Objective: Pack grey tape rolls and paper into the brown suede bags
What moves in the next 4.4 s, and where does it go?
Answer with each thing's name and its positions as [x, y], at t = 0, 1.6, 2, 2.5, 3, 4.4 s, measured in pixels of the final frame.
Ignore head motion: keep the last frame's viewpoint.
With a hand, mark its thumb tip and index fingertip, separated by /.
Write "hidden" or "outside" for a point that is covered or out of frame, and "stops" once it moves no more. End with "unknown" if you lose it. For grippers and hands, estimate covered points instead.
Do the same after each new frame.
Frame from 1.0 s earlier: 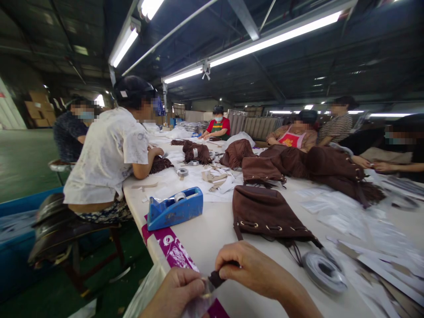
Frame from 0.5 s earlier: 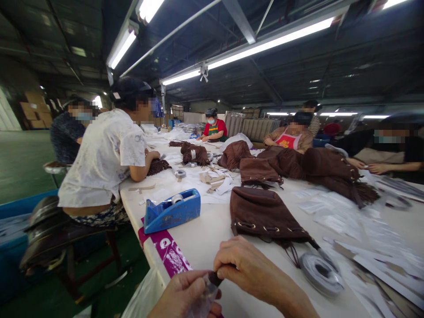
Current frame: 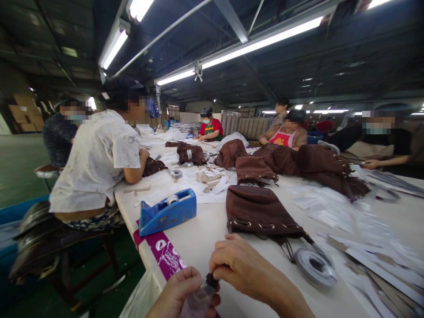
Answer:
translucent plastic strap sleeve: [199, 300] [250, 304] [249, 306] [248, 295] [248, 297] [253, 300]
right hand: [215, 272]/[213, 284] [263, 292]/[263, 304] [259, 288]/[264, 304] [255, 273]/[258, 287] [256, 277]/[256, 287] [254, 275]/[256, 291]

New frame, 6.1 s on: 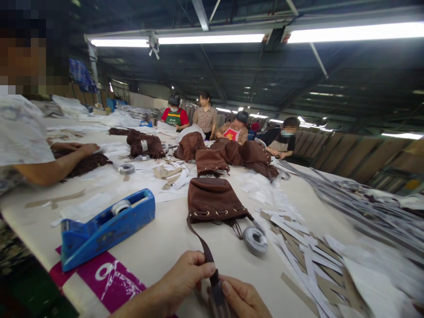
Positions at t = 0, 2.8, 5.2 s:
translucent plastic strap sleeve: [219, 305] [181, 299] [206, 281]
left hand: [218, 268]/[213, 276] [178, 286]/[174, 304] [209, 251]/[210, 264]
right hand: [221, 282]/[206, 291] [190, 263]/[185, 274] [199, 312]/[210, 252]

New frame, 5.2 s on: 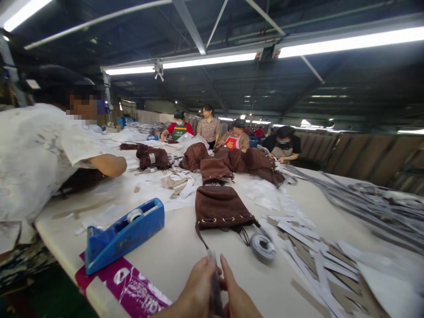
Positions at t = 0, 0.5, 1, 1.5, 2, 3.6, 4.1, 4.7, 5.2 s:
brown suede drawstring bag: [221, 208] [219, 206] [216, 210] [215, 209] [216, 210] [222, 206] [235, 209] [238, 206] [250, 211]
translucent plastic strap sleeve: [215, 284] [221, 278] [227, 272] [227, 291] [233, 272] [224, 250] [241, 266] [253, 292] [259, 264]
left hand: [216, 255]/[218, 267] [210, 227]/[211, 231] [220, 238]/[223, 244] [216, 238]/[219, 240] [218, 235]/[223, 239] [206, 222]/[214, 227] [227, 237]/[232, 243] [226, 232]/[232, 234] [237, 242]/[228, 260]

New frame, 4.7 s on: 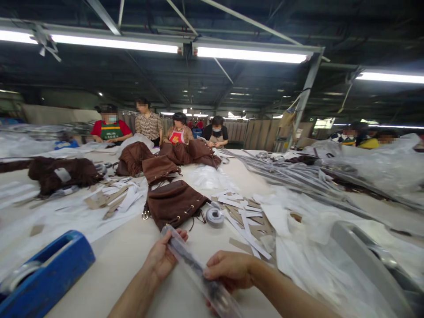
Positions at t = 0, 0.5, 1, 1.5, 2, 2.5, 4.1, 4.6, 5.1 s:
brown suede drawstring bag: [174, 203] [178, 206] [177, 207] [171, 209] [177, 210] [176, 218] hidden hidden [172, 218]
translucent plastic strap sleeve: [200, 274] [199, 248] [201, 227] [185, 227] [186, 236] [207, 254] hidden hidden [202, 254]
brown and white paper strip: hidden hidden hidden hidden hidden hidden hidden [230, 214] [235, 237]
left hand: [173, 231]/[179, 231] [181, 238]/[175, 259] [201, 230]/[202, 236] [191, 225]/[193, 237] unknown
right hand: [202, 274]/[207, 285] [220, 286]/[211, 282] [203, 237]/[194, 228] [185, 233]/[180, 236] [189, 245]/[185, 243] [209, 263]/[201, 260] [235, 237]/[232, 242] [237, 225]/[233, 226] [224, 231]/[227, 235]

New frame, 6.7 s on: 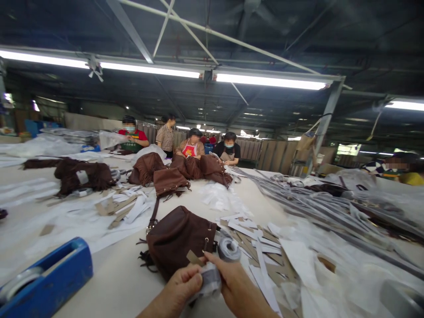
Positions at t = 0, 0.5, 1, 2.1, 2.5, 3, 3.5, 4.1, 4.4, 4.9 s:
translucent plastic strap sleeve: [209, 280] [197, 267] [199, 268] [215, 277] [215, 274] [219, 282] [217, 282] [215, 283] [216, 288] [217, 298]
brown and white paper strip: [197, 261] [205, 275] [215, 295] [221, 305] [222, 304] [224, 304] [221, 311] [211, 273] [216, 279] [218, 291]
left hand: [205, 274]/[215, 284] [196, 256]/[200, 270] [197, 259]/[202, 274] [214, 275]/[210, 285] [215, 273]/[212, 273] [219, 283]/[212, 288] [217, 278]/[209, 283] [216, 285]/[211, 289] [215, 287]/[211, 299] [214, 305]/[214, 305]

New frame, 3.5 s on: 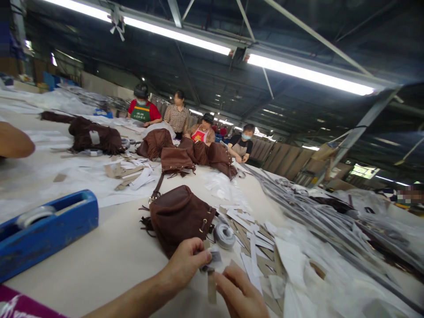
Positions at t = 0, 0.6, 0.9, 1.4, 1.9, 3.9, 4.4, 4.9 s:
translucent plastic strap sleeve: [212, 258] [209, 258] [209, 263] [209, 270] [209, 268] hidden hidden [216, 258]
brown and white paper strip: [211, 283] [207, 249] [210, 255] [210, 265] [209, 264] hidden hidden [220, 256]
left hand: [213, 255]/[203, 257] [211, 260]/[204, 263] [208, 261]/[203, 270] [204, 276]/[205, 276] [204, 273]/[201, 281] unknown
right hand: [217, 282]/[213, 277] [214, 267]/[213, 273] [212, 267]/[218, 273] [212, 270]/[211, 263] [216, 263]/[210, 271] outside outside unknown

